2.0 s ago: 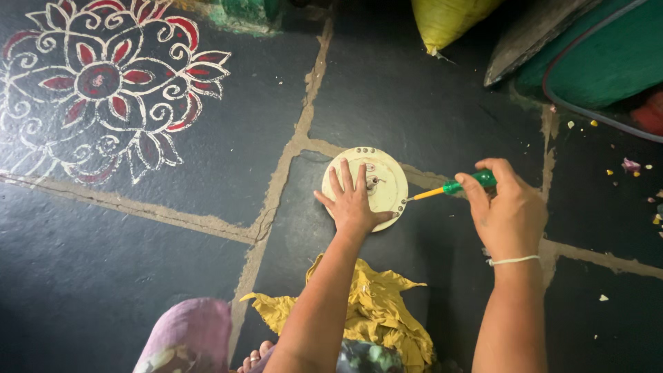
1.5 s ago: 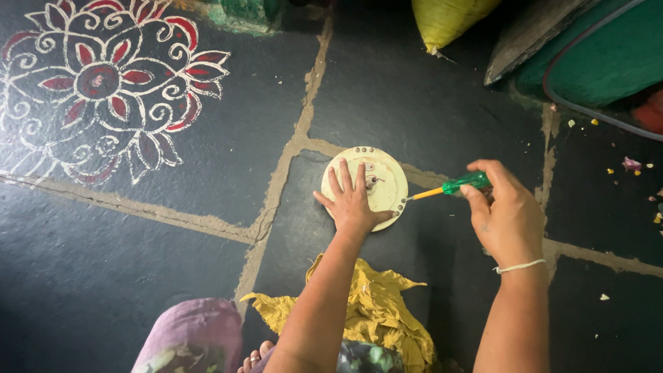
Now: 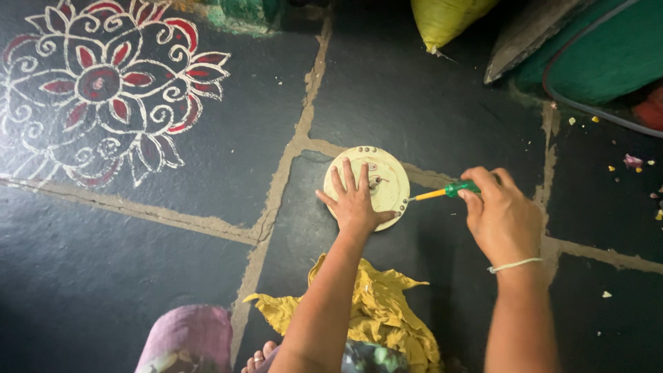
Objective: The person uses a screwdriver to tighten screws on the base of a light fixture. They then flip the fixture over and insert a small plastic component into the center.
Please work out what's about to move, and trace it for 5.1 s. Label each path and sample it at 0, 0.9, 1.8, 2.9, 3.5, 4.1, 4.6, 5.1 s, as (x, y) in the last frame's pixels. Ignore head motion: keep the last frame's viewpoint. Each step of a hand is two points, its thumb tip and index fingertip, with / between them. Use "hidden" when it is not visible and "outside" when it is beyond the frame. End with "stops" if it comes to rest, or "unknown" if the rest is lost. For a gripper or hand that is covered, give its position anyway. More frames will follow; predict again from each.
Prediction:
green and yellow screwdriver: (449, 191) (440, 209) (457, 223) (455, 198) (446, 197) (432, 195) (436, 189) (440, 189)
right hand: (462, 193)/(467, 180) (468, 221)/(465, 209) (462, 236)/(481, 230) (483, 206)/(475, 190) (475, 206)/(465, 191) (452, 192)/(451, 188) (464, 189)/(453, 177) (468, 204)/(454, 178)

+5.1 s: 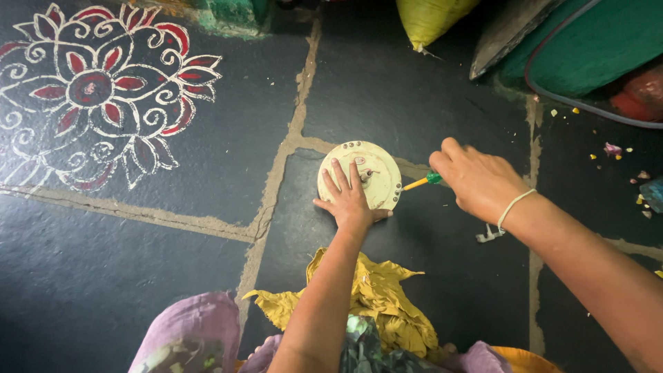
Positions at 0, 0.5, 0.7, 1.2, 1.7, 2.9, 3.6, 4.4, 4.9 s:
right hand: (456, 193)/(442, 168) (437, 186)/(436, 170) (433, 175)/(445, 164) (437, 184)/(453, 170) (448, 183)/(454, 167) (441, 194)/(462, 178) (458, 188)/(455, 166) (452, 192)/(452, 175) (453, 191)/(453, 174)

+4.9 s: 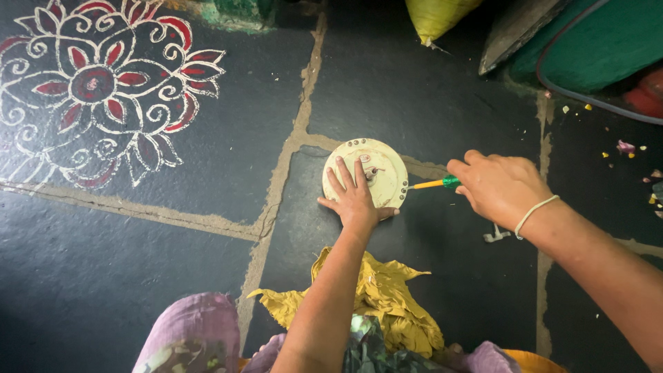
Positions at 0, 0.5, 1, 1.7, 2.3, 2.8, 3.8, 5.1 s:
green and yellow screwdriver: (443, 182) (437, 183) (442, 185) (442, 190) (435, 186) (437, 189) (453, 217) (451, 197)
right hand: (461, 191)/(462, 173) (453, 190)/(456, 181) (468, 182)/(462, 175) (467, 192)/(459, 182) (460, 186)/(456, 181) (464, 192)/(465, 189) (456, 223)/(483, 240) (473, 208)/(471, 198)

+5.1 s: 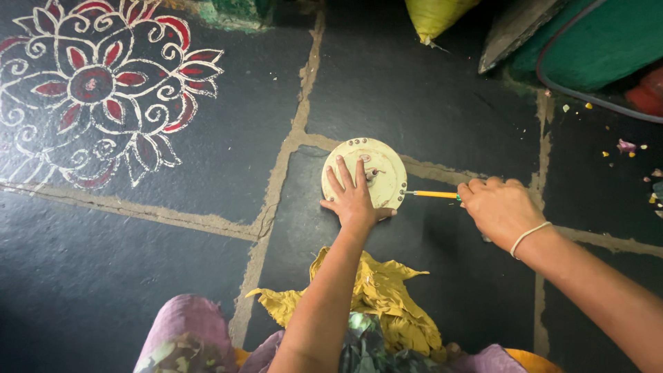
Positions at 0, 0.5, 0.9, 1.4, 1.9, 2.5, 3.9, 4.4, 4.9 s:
green and yellow screwdriver: (451, 195) (430, 197) (443, 197) (448, 204) (470, 199) (447, 191) (438, 194) (435, 183) (434, 180)
right hand: (472, 206)/(470, 196) (455, 204)/(456, 198) (447, 207)/(468, 203) (451, 210)/(467, 210) (484, 210)/(492, 202) (458, 200)/(468, 192) (462, 198)/(456, 190) (461, 183)/(452, 175) (449, 182)/(456, 168)

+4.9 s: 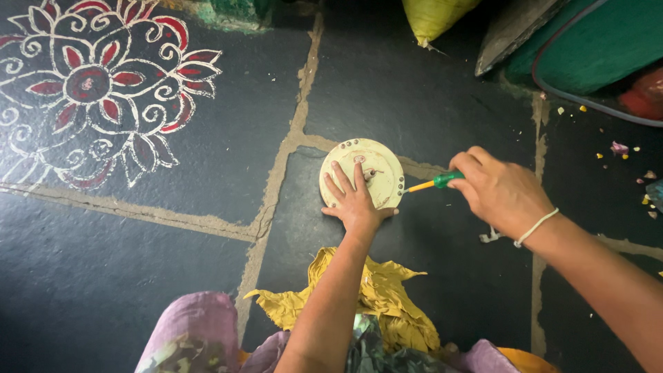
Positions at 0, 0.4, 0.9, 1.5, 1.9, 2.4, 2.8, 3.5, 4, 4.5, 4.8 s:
green and yellow screwdriver: (436, 182) (435, 179) (434, 184) (433, 187) (437, 200) (424, 202) (440, 210) (444, 208) (505, 216) (486, 190) (472, 175)
left hand: (396, 215)/(357, 160) (397, 215)/(357, 160) (396, 215)/(358, 159) (394, 216)/(361, 158) (398, 215)/(358, 159) (394, 218)/(361, 159) (392, 219)/(363, 161) (393, 215)/(358, 157) (365, 224)/(353, 156) (391, 210)/(356, 155) (387, 219)/(362, 158)
right hand: (451, 184)/(459, 170) (455, 179)/(463, 160) (453, 182)/(479, 174) (447, 188)/(466, 177) (463, 209)/(464, 205) (448, 211)/(447, 205) (446, 220)/(465, 219) (447, 219)/(463, 215) (515, 228)/(524, 212) (498, 202)/(501, 189) (493, 186)/(486, 174)

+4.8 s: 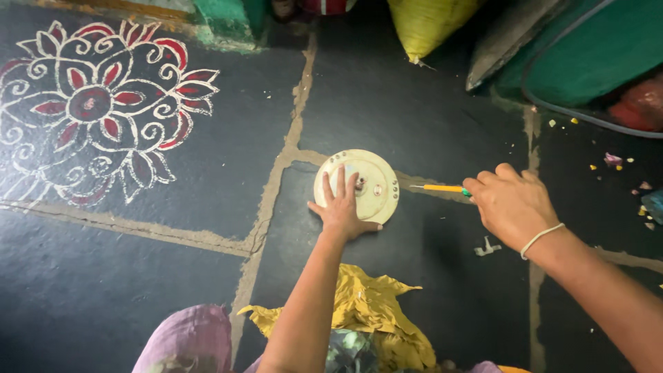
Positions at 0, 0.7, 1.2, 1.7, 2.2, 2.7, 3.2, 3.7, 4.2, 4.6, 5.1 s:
green and yellow screwdriver: (456, 190) (440, 198) (436, 198) (432, 197) (427, 190) (430, 187) (424, 183) (427, 188) (423, 193) (430, 196) (423, 206)
right hand: (476, 200)/(469, 189) (455, 209)/(456, 197) (448, 206)/(453, 196) (452, 204)/(447, 191) (439, 195)/(447, 189) (447, 193)/(450, 180) (442, 185)/(448, 167) (437, 179)/(462, 174) (442, 198)/(447, 191) (445, 201)/(460, 197) (451, 214)/(450, 207)

